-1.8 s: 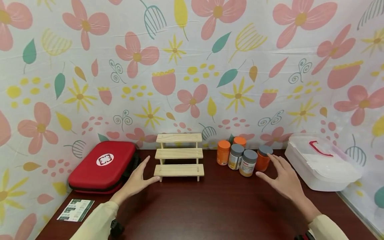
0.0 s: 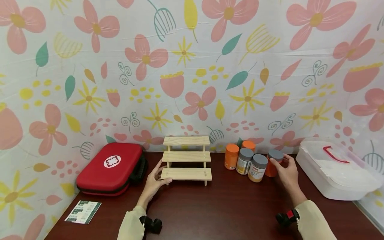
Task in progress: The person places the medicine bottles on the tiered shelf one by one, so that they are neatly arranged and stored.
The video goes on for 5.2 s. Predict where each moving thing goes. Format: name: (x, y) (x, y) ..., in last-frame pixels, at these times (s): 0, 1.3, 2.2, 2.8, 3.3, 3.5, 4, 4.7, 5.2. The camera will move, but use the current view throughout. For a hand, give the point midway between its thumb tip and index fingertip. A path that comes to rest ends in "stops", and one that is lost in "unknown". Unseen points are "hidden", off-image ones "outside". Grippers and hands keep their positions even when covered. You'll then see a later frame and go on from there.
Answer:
orange bottle with gray cap: (274, 163) (276, 163) (287, 150) (260, 135) (237, 126) (227, 126) (199, 129) (180, 133) (171, 131)
right hand: (285, 156) (289, 155) (298, 139) (273, 123) (247, 114) (236, 114) (207, 118) (186, 122) (178, 122)

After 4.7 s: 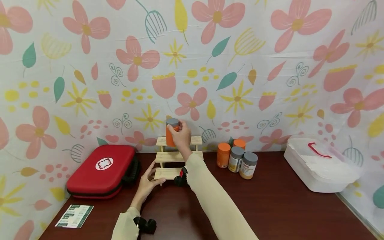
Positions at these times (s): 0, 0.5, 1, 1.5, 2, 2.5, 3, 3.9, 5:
orange bottle with gray cap: (172, 133) (163, 132) stops
right hand: (179, 122) (170, 122) (171, 122) (178, 119) (208, 123) (251, 128) (268, 143) (261, 152) (255, 158)

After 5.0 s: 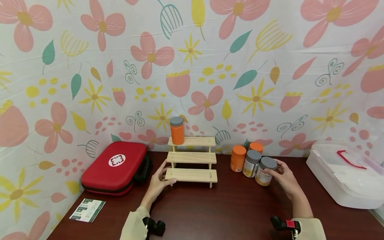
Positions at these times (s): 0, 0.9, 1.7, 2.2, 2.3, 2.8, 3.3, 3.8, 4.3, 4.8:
gray-capped bottle with white and red label: (265, 171) (265, 172) (268, 171) (272, 169) (271, 169) (264, 165) (246, 159) (225, 151) (215, 134) (210, 131)
right hand: (274, 164) (274, 164) (278, 162) (281, 160) (281, 160) (274, 156) (254, 149) (234, 140) (224, 124) (219, 120)

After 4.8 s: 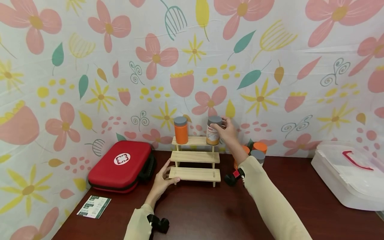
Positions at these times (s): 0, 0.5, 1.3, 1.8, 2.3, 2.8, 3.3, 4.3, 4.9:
right hand: (222, 120) (214, 121) (216, 123) (227, 129) (241, 140) (249, 145) (265, 143) (273, 150) (268, 155)

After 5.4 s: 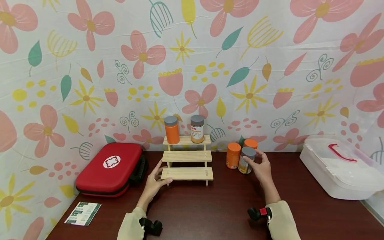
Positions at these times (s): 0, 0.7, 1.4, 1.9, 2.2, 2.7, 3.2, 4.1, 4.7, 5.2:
gray-capped bottle with yellow and white label: (246, 161) (246, 160) (247, 160) (251, 155) (245, 151) (211, 151) (182, 148) (172, 146) stops
right hand: (257, 153) (256, 153) (258, 151) (263, 146) (254, 141) (218, 141) (189, 138) (178, 137) (181, 140) (192, 144)

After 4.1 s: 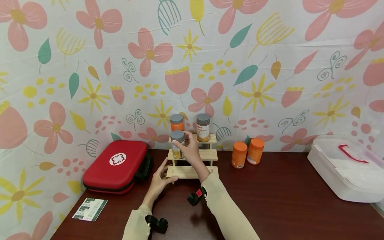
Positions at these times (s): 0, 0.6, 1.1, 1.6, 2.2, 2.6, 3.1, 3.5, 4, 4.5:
right hand: (184, 136) (186, 139) (198, 143) (216, 143) (237, 137) (250, 137) (250, 142) (248, 146) stops

